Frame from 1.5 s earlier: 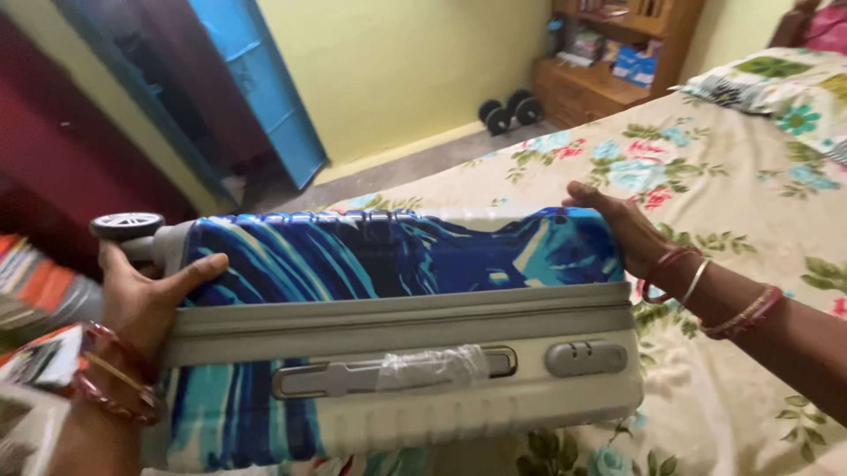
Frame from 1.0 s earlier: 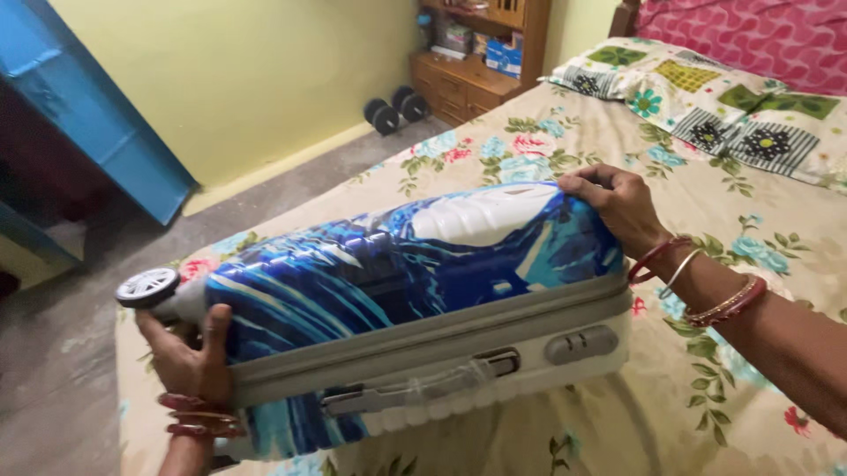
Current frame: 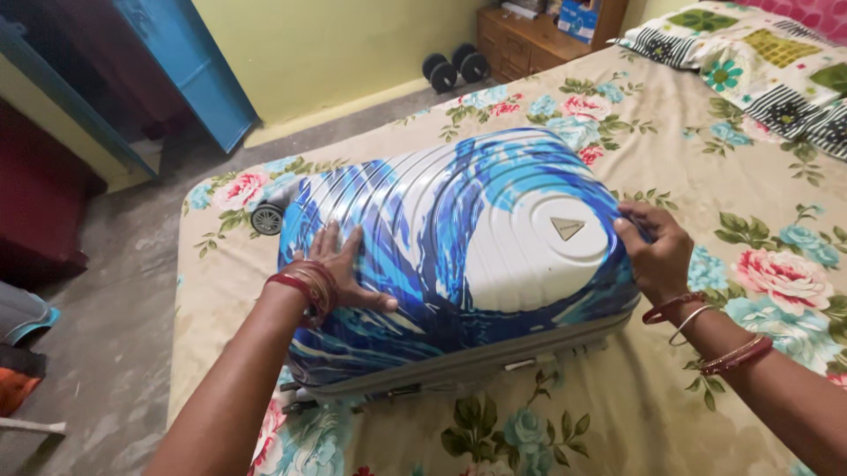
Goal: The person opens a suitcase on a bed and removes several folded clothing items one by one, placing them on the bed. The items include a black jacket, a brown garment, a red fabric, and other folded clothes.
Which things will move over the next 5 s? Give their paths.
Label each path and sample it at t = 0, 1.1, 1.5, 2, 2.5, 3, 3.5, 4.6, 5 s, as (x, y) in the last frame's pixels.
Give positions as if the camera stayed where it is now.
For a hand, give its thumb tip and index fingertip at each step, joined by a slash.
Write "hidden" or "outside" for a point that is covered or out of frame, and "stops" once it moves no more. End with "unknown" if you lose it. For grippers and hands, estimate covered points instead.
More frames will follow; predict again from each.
blue and white hard-shell suitcase: (450, 264) (438, 255) (447, 260) (450, 253) (449, 251) (399, 266) (373, 264) (379, 263) (375, 270)
left hand: (389, 314)/(357, 224) (377, 242)/(337, 210) (358, 218)/(299, 215) (347, 214)/(285, 223) (317, 214)/(276, 246) (247, 254)/(213, 263) (249, 227)/(207, 237) (406, 219)/(368, 189) (429, 231)/(398, 198)
right hand: (622, 223)/(625, 209) (498, 212)/(511, 177) (530, 175)/(571, 147) (533, 180)/(584, 152) (556, 172)/(576, 194) (504, 179)/(535, 183) (472, 179)/(518, 179) (410, 232)/(418, 190) (429, 235)/(438, 197)

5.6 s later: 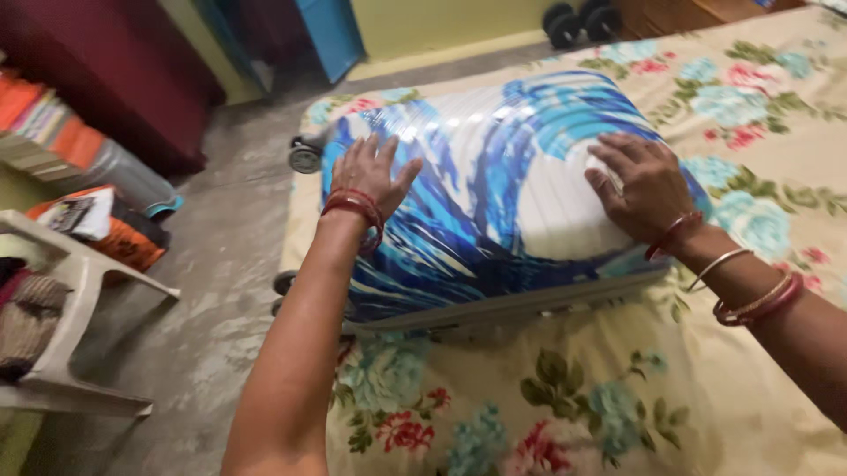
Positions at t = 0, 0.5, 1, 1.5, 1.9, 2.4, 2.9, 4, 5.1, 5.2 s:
blue and white hard-shell suitcase: (490, 209) (487, 194) (459, 207) (479, 203) (487, 203) (481, 210) (471, 194) (490, 175) (470, 224) (469, 224)
left hand: (420, 163)/(393, 136) (341, 178)/(317, 160) (552, 121)/(523, 82) (597, 102)/(554, 89) (592, 97)/(548, 84) (592, 97)/(553, 89) (586, 103)/(549, 91) (580, 100)/(546, 87) (573, 84)/(536, 96) (572, 86)/(535, 96)
right hand: (592, 173)/(594, 150) (450, 180)/(451, 136) (636, 77)/(640, 82) (669, 98)/(664, 109) (624, 104)/(603, 125) (608, 118)/(595, 114) (598, 145)/(579, 150) (604, 162)/(590, 157) (566, 142)/(552, 142) (565, 140)/(553, 141)

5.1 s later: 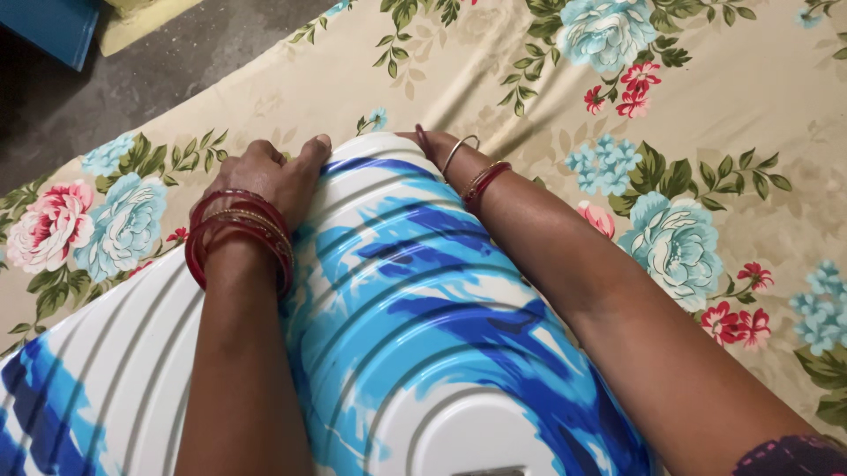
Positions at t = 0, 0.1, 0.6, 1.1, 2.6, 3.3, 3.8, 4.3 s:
blue and white hard-shell suitcase: (285, 410) (283, 415) (303, 419) (296, 418) outside outside outside outside
left hand: (324, 143)/(277, 165) (322, 146)/(275, 167) (318, 149)/(286, 177) (315, 146)/(286, 175) (403, 225)/(321, 166) (430, 278)/(333, 204) (396, 279)/(285, 258) (418, 373)/(310, 355)
right hand: (392, 140)/(374, 141) (390, 138)/(374, 140) (385, 137)/(370, 138) (378, 142)/(367, 142) (507, 257)/(492, 243) (499, 276)/(488, 262) (525, 310)/(512, 294) (558, 347)/(537, 329)

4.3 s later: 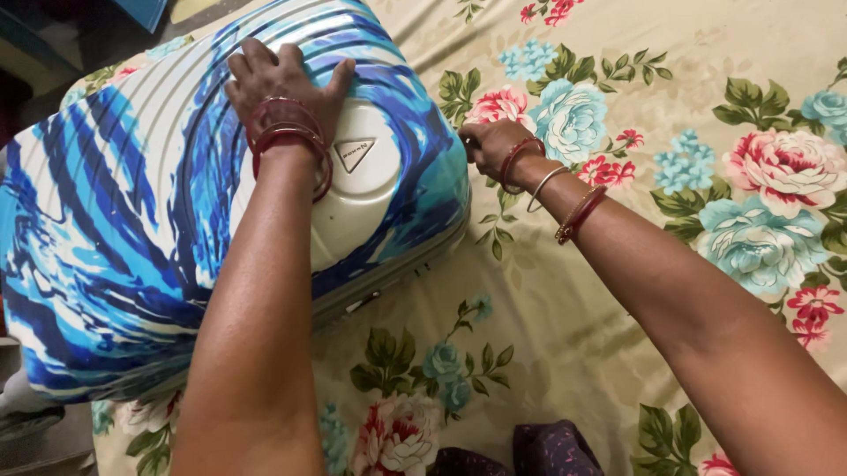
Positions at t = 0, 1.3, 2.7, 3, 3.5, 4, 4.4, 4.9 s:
blue and white hard-shell suitcase: (225, 205) (224, 233) (204, 250) (223, 231) (222, 246) (234, 244) (224, 263) (241, 248)
left hand: (348, 69)/(293, 64) (338, 121)/(292, 95) (335, 189)/(302, 150) (331, 216)/(325, 195) (300, 276)/(304, 269) (321, 343)/(323, 349) (290, 328)/(310, 342) (259, 343)/(279, 351)
right hand: (470, 148)/(460, 140) (503, 201)/(499, 198) (458, 271)/(469, 257) (461, 279)/(453, 268) (406, 322)/(409, 304) (344, 364)/(354, 357) (292, 377)/(310, 385) (262, 394)/(285, 374)

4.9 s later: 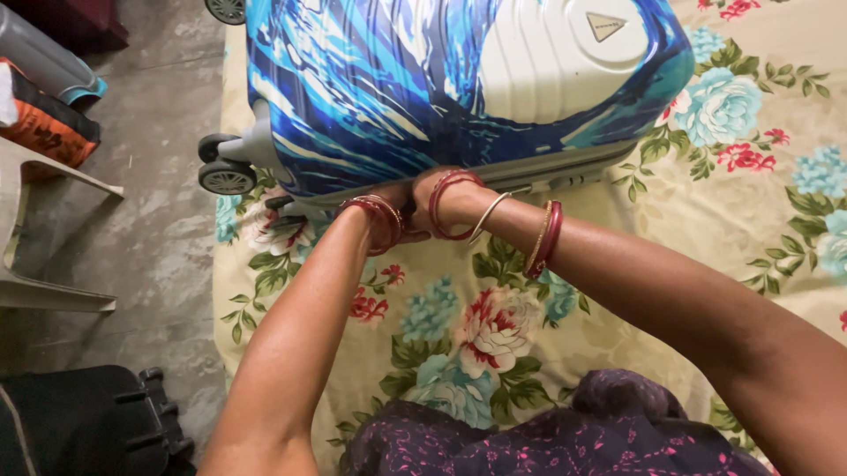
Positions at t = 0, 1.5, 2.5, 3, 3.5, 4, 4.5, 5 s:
blue and white hard-shell suitcase: (457, 90) (464, 79) (469, 59) (450, 30) (430, 21) (441, 28) (469, 48) (472, 37)
left hand: (425, 182)/(435, 197) (314, 220)/(326, 213) (272, 169)/(265, 169) (262, 123)/(260, 119) (268, 98)/(262, 95) (273, 78)/(266, 73) (289, 44)/(280, 50) (292, 40)/(291, 34)
right hand: (418, 222)/(438, 216) (364, 201)/(356, 190) (235, 100)/(234, 93) (221, 29)/(237, 15) outside outside outside outside

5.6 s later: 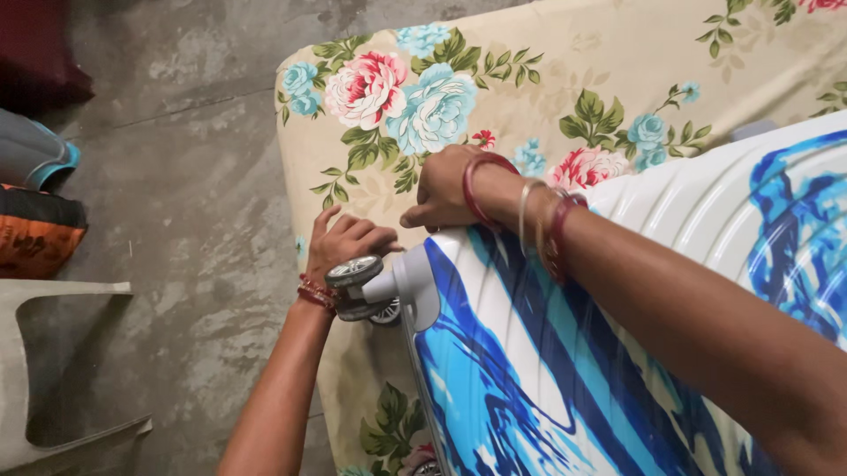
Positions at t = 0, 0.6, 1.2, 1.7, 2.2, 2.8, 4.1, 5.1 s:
blue and white hard-shell suitcase: (675, 337) (663, 305) (667, 322) (671, 337) (690, 401) outside outside outside
left hand: (397, 249)/(390, 238) (393, 203)/(402, 198) (441, 162)/(399, 180) (467, 225)/(397, 199) (442, 234)/(395, 195) outside/(564, 312) (576, 463)/(551, 327) outside
right hand: (409, 226)/(434, 217) (413, 233)/(433, 223) (435, 217)/(442, 220) (474, 194)/(482, 191) (544, 178)/(559, 167) (779, 368)/(800, 288) (812, 385)/outside outside

